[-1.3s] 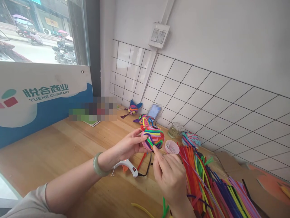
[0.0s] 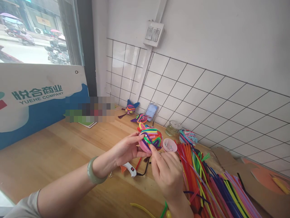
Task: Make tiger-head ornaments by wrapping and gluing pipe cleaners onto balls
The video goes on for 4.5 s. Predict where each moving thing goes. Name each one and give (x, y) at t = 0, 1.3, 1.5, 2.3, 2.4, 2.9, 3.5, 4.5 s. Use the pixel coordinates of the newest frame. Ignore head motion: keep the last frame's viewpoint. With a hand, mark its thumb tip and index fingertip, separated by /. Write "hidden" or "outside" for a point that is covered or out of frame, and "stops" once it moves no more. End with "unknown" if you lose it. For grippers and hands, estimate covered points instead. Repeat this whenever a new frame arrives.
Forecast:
multicolored tiger-head ornament with pink and yellow ears: (151, 139) (153, 142) (153, 142) (151, 140) (151, 140) (149, 140) (150, 145) (153, 143)
green pipe cleaner: (149, 142) (161, 163) (159, 162) (157, 162) (156, 163) (151, 147) (151, 151) (152, 148)
left hand: (146, 136)/(149, 134) (153, 147)/(146, 136) (152, 146)/(145, 136) (151, 143)/(143, 135) (149, 141)/(143, 134) (148, 139)/(143, 133) (150, 143)/(146, 137) (149, 140)/(150, 135)
right hand: (155, 155)/(150, 145) (155, 152)/(155, 155) (154, 153)/(154, 155) (154, 154)/(152, 153) (154, 154)/(151, 150) (160, 157)/(154, 151) (159, 159)/(153, 157) (159, 151)/(163, 159)

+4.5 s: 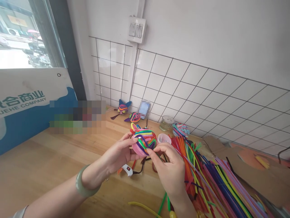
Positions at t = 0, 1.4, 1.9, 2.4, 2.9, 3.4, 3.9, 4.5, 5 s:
multicolored tiger-head ornament with pink and yellow ears: (144, 141) (144, 140) (145, 140) (145, 139) (145, 139) (145, 141) (149, 147) (147, 145) (143, 137)
green pipe cleaner: (144, 146) (145, 145) (147, 147) (146, 145) (147, 147) (147, 150) (150, 158) (150, 154) (151, 150)
left hand: (140, 138)/(142, 133) (137, 137)/(142, 131) (136, 136)/(144, 133) (137, 137)/(145, 133) (135, 137)/(146, 136) (135, 138)/(147, 139) (139, 140)/(151, 142) (139, 139)/(149, 139) (134, 134)/(141, 130)
right hand: (150, 148)/(154, 155) (153, 150)/(154, 153) (154, 149)/(156, 153) (154, 147)/(157, 155) (154, 150)/(154, 155) (155, 151)/(157, 155) (157, 158)/(164, 160) (156, 156)/(159, 155) (155, 154)/(155, 158)

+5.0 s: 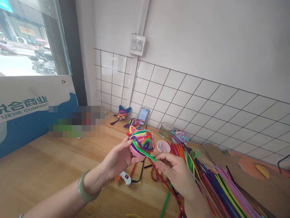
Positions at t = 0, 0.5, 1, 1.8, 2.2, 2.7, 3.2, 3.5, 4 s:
multicolored tiger-head ornament with pink and yellow ears: (142, 143) (142, 142) (137, 141) (132, 137) (132, 138) (134, 140) (121, 132) (121, 133) (123, 139)
green pipe cleaner: (150, 157) (145, 160) (137, 178) (142, 199) stops
orange pipe cleaner: hidden hidden hidden hidden hidden hidden (183, 150) (182, 147) (160, 155)
left hand: (134, 140)/(141, 136) (131, 141)/(139, 136) (130, 138)/(138, 135) (130, 135)/(133, 131) (131, 136)/(133, 132) (133, 138)/(134, 131) (124, 131)/(126, 127) (123, 136)/(125, 130) (124, 143)/(126, 136)
right hand: (153, 160)/(154, 165) (149, 161)/(145, 164) (144, 177)/(143, 182) (154, 170)/(151, 170) (176, 154)/(175, 155) (181, 155)/(183, 153) (179, 154)/(181, 152) (180, 149)/(181, 151) (163, 153)/(160, 153)

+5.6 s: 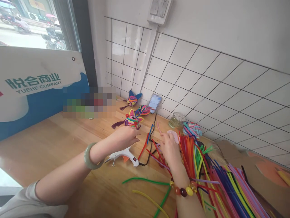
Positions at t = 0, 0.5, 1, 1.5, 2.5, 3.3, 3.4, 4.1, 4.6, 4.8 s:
left hand: (138, 139)/(138, 139) (137, 139)/(138, 137) (144, 143)/(141, 146) (146, 139)/(147, 139) (148, 140)/(146, 146) (148, 138)/(150, 139) (148, 137)/(150, 138) (149, 140)/(149, 144) (147, 138)/(149, 144) (146, 136)/(147, 142)
right hand: (161, 141)/(159, 138) (151, 146)/(148, 148) (151, 145)/(147, 145) (156, 141)/(152, 141) (155, 144)/(151, 139) (154, 143)/(154, 135) (156, 143)/(152, 138) (156, 144)/(153, 145) stops

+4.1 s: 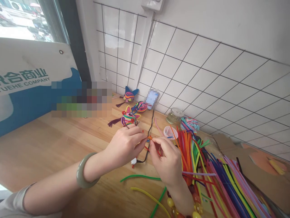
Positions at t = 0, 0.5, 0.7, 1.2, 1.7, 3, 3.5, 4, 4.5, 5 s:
orange pipe cleaner: (176, 139) (175, 139) (175, 139) (175, 138) (173, 135) (154, 150) (154, 146) (155, 148) (153, 145) (151, 144)
left hand: (146, 138)/(146, 142) (144, 137)/(146, 142) (143, 134)/(144, 140) (149, 141)/(146, 146) (152, 142)/(147, 150) (157, 149)/(154, 159) (152, 148)/(153, 157) (158, 150)/(151, 161) (154, 144)/(149, 153) (152, 141)/(149, 151)
right hand: (153, 142)/(150, 143) (153, 143)/(149, 146) (154, 142)/(149, 144) (150, 146)/(147, 141) (155, 148)/(149, 145) (160, 151)/(156, 152) (158, 150)/(154, 150) (160, 153)/(154, 153) (160, 149)/(153, 146) (155, 149)/(151, 145)

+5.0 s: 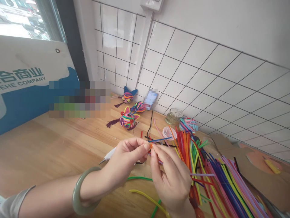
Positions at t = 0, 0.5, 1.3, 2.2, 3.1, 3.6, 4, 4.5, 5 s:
orange pipe cleaner: (151, 146) (151, 144) (154, 148) (154, 147) (151, 147) (151, 142) stops
right hand: (155, 152)/(150, 147) (155, 149)/(150, 142) (158, 148)/(153, 148) (156, 144)/(154, 149) (155, 150)/(148, 147) (156, 145)/(150, 143) (154, 148)/(146, 142) (154, 146)/(147, 141) (154, 144)/(149, 142)

